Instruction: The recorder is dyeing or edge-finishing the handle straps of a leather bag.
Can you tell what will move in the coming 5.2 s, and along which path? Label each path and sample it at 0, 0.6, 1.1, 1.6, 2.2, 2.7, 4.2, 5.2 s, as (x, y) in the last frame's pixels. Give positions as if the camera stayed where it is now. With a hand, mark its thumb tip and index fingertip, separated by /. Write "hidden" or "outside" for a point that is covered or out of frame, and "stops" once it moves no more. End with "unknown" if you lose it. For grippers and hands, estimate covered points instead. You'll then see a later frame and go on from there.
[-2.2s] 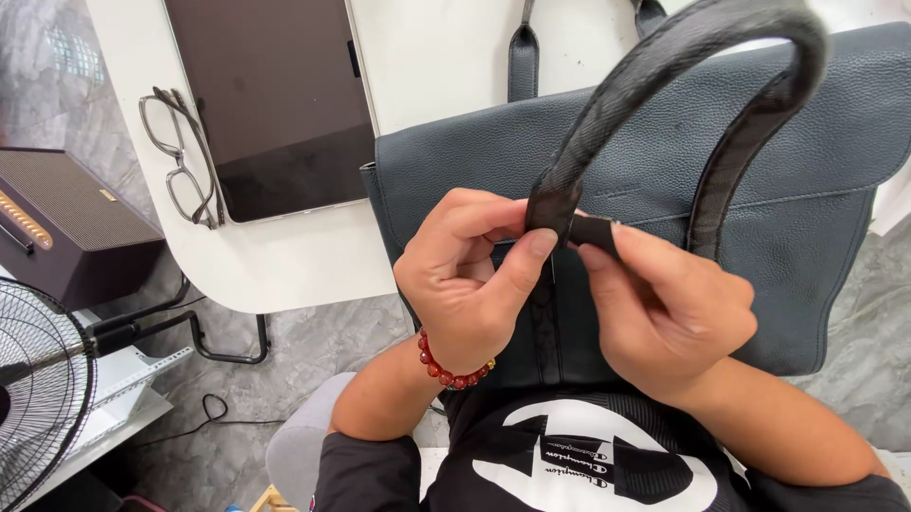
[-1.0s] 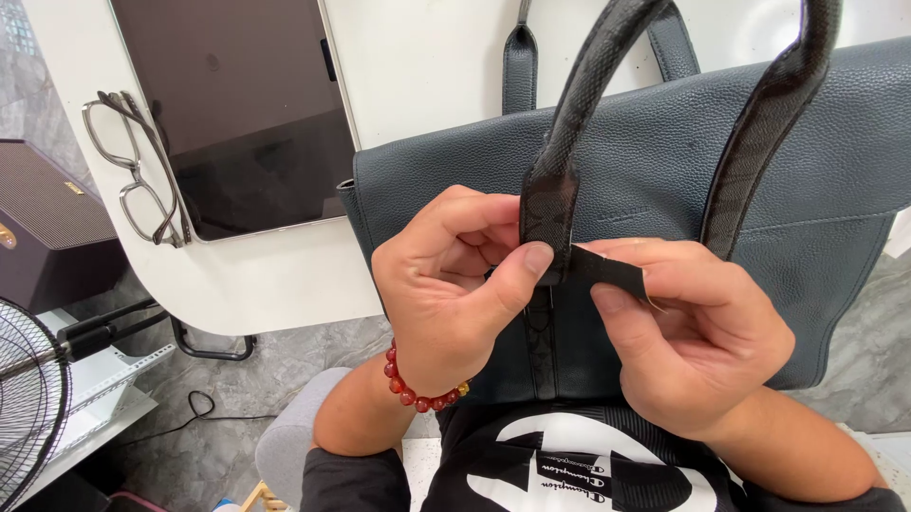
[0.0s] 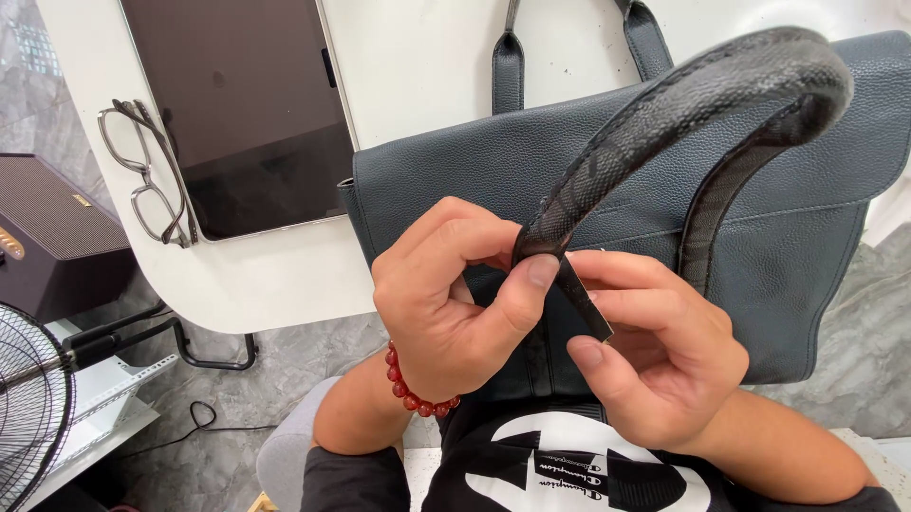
dark blue-grey leather bag: (618, 220) (609, 227) (615, 230) (618, 229) (622, 229) (619, 226) (657, 219) (618, 246)
small yellow and black sandpaper piece: (584, 299) (585, 269) (564, 254) (555, 260) (557, 277) (568, 272) (568, 374) (571, 351)
left hand: (541, 253)/(523, 240) (543, 235)/(515, 239) (537, 231)/(508, 238) (532, 235)/(500, 248) (534, 253)/(506, 259) (534, 260)/(508, 260) (515, 318)/(529, 288) (530, 449)/(537, 451)
right hand: (581, 336)/(589, 297) (603, 289)/(591, 275) (585, 283)/(585, 261) (572, 282)/(580, 268) (572, 292)/(576, 291) (586, 288)/(590, 282) (581, 340)/(577, 331) (585, 364)/(598, 364)

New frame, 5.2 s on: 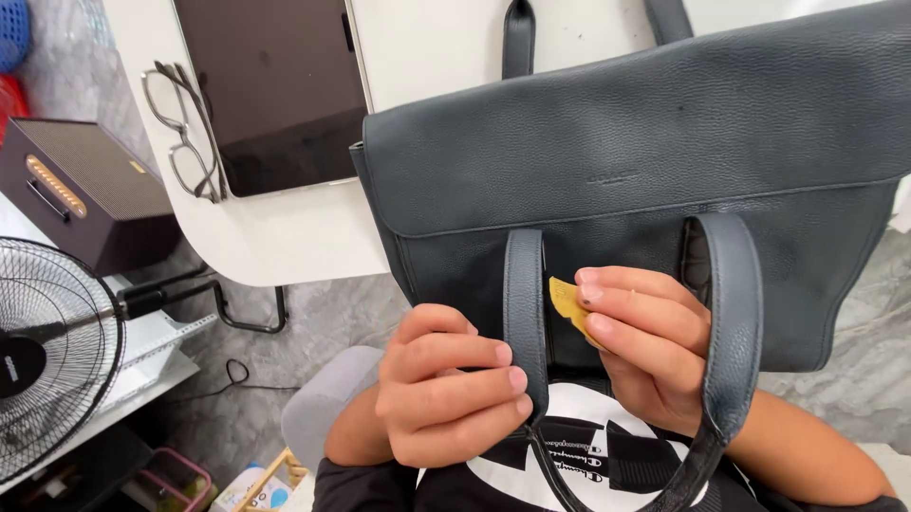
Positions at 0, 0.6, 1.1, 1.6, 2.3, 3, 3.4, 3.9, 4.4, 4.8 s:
dark blue-grey leather bag: (623, 196) (601, 203) (590, 204) (590, 205) (597, 199) (604, 197) (596, 192) (599, 194) stops
small yellow and black sandpaper piece: (571, 306) (546, 306) (518, 377) (532, 340) (520, 305) (548, 308) (534, 307) (526, 331) (533, 339) (525, 316)
left hand: (520, 395)/(526, 395) (499, 402)/(512, 413) (494, 399)/(498, 399) (491, 403)/(497, 396) (497, 401)/(499, 402) (505, 390)/(499, 402) (508, 371)/(507, 353) (508, 369)/(502, 350) (507, 366)/(491, 348) (518, 365)/(492, 350)
right hand: (585, 322)/(595, 317) (561, 325)/(554, 320) (546, 369)/(534, 369) (538, 354)/(533, 355) (549, 337)/(537, 329) (558, 319)/(554, 305) (550, 332)/(540, 320) (545, 349)/(537, 326) (552, 359)/(540, 337) (546, 340)/(533, 320)

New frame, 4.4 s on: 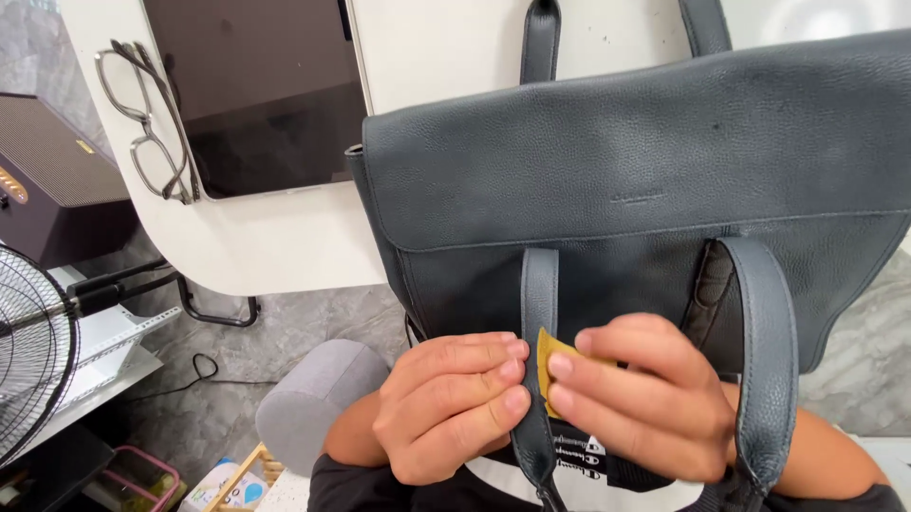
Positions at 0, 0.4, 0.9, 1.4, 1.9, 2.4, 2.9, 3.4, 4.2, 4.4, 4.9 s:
small yellow and black sandpaper piece: (555, 367) (547, 343) (549, 374) (605, 296) (580, 322) (553, 373) (549, 431) (546, 424) (589, 318) (586, 338) (612, 341)
left hand: (531, 400)/(517, 383) (545, 401)/(519, 387) (531, 395)/(516, 389) (550, 392)/(524, 395) (533, 408)/(533, 399) (531, 415)/(530, 400) (528, 422)/(523, 401) (528, 420)/(520, 404) (531, 417)/(520, 409) (532, 422)/(521, 413) (543, 424)/(517, 416)
right hand: (573, 386)/(565, 368) (567, 366)/(559, 351) (568, 387)/(562, 374) (613, 312)/(631, 294) (589, 336)/(585, 308) (572, 376)/(564, 354) (568, 412)/(564, 393) (565, 403)/(561, 387) (594, 328)/(603, 315) (583, 337)/(590, 321) (608, 345)/(629, 333)

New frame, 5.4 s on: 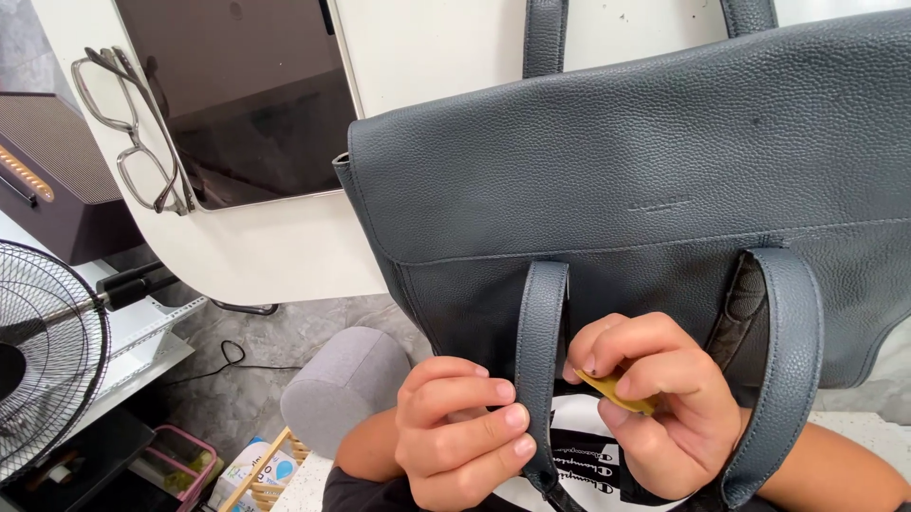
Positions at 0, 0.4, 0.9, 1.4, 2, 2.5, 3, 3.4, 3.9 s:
small yellow and black sandpaper piece: (613, 391) (593, 394) (570, 401) (575, 377) (571, 395) (560, 387) (569, 377) (567, 372) (561, 396)
left hand: (531, 442)/(523, 439) (528, 435)/(525, 438) (522, 442)/(525, 439) (520, 441)/(521, 428) (521, 444)/(524, 429) (520, 445)/(521, 433) (528, 442)/(524, 436) (529, 444)/(527, 438) (548, 435)/(524, 442)
right hand: (611, 398)/(628, 389) (576, 385)/(590, 375) (558, 403)/(563, 382) (566, 385)/(553, 373) (562, 395)/(555, 377) (553, 394)/(548, 376) (569, 380)/(564, 359) (560, 374)/(564, 356) (574, 382)/(569, 362)

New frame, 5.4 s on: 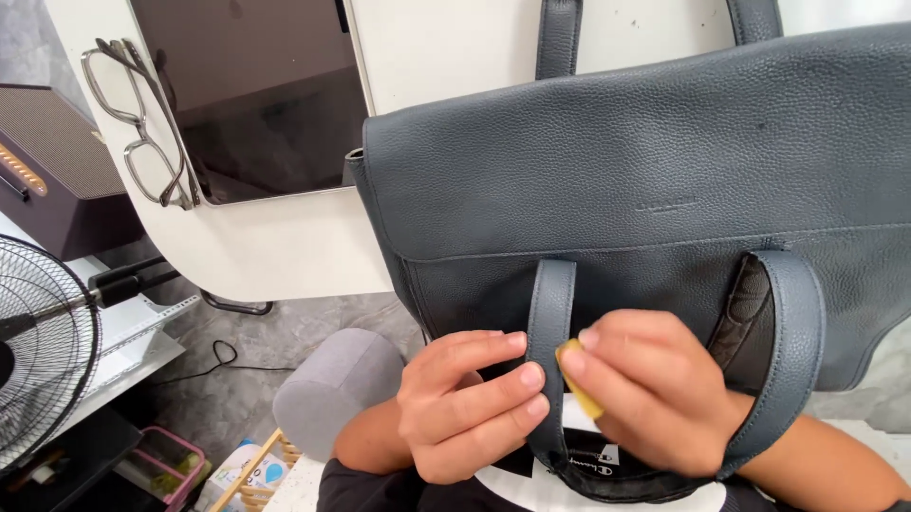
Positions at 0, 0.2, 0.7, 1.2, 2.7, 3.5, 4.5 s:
small yellow and black sandpaper piece: (576, 377) (579, 382) (570, 391) (566, 436) (603, 395) (636, 361) (576, 374)
left hand: (537, 409)/(534, 391) (532, 397)/(532, 388) (541, 394)/(525, 384) (529, 391)/(530, 388) (538, 396)/(538, 397) (541, 393)/(532, 391) (549, 394)/(535, 382)
right hand: (579, 379)/(576, 364) (578, 390)/(577, 372) (567, 383)/(568, 374) (569, 388)/(566, 394) (581, 399)/(584, 377) (617, 373)/(631, 365) (574, 391)/(572, 388)

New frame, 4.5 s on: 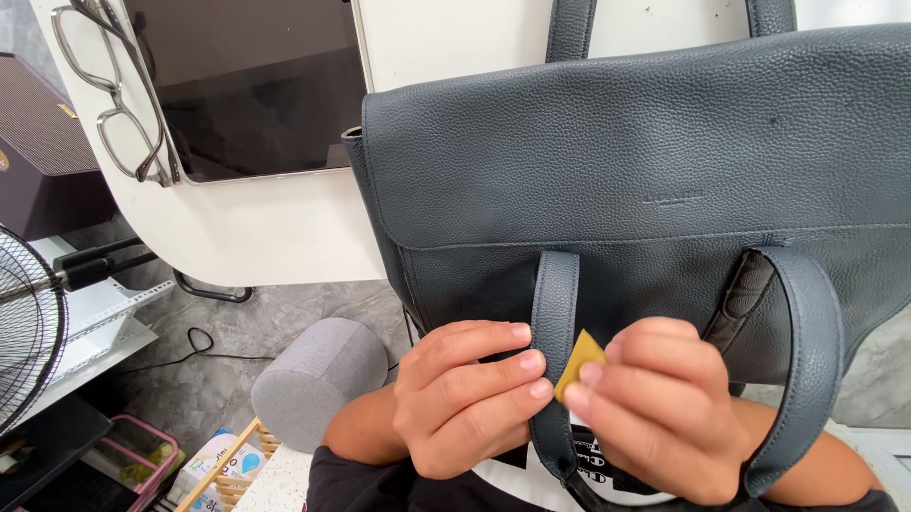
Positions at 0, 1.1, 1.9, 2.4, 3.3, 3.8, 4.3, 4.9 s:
small yellow and black sandpaper piece: (579, 366) (582, 341) (578, 374) (578, 381) (574, 402) (575, 371) (579, 438) (586, 429)
left hand: (551, 386)/(538, 374) (555, 388)/(539, 379) (548, 392)/(537, 380) (550, 394)/(536, 382) (549, 395)/(543, 387) (543, 389)/(542, 384) (550, 397)/(548, 387) (551, 403)/(550, 392)
right hand: (575, 383)/(576, 379) (588, 368)/(583, 358) (582, 387)/(575, 375) (582, 380)/(585, 379) (571, 402)/(583, 384) (584, 377)/(591, 366) (574, 412)/(590, 400) (576, 401)/(593, 388)

